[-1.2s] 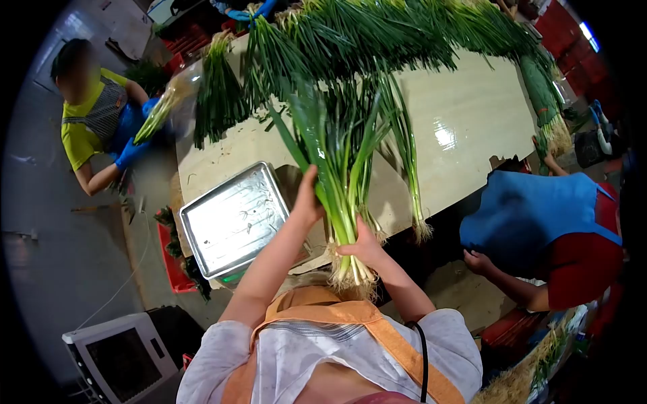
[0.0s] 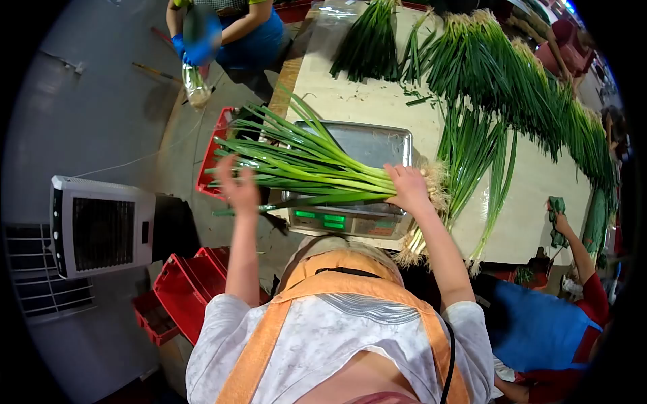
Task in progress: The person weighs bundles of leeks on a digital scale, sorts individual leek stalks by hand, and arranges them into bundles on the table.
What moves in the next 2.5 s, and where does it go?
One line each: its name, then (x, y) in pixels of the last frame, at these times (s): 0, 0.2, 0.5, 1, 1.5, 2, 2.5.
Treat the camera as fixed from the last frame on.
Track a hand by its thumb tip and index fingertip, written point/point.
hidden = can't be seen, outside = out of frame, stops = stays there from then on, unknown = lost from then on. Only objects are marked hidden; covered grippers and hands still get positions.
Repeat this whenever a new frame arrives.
left hand: (252, 167)/(224, 155) (359, 208)/(371, 167) (357, 202)/(373, 170) (352, 209)/(362, 175) (286, 181)/(271, 164) (301, 188)/(297, 175) (311, 190)/(313, 181)
right hand: (390, 200)/(388, 166) (387, 202)/(389, 170) (428, 194)/(447, 179) (435, 207)/(451, 195) (435, 210)/(448, 200) (412, 206)/(423, 191) (427, 198)/(432, 190)

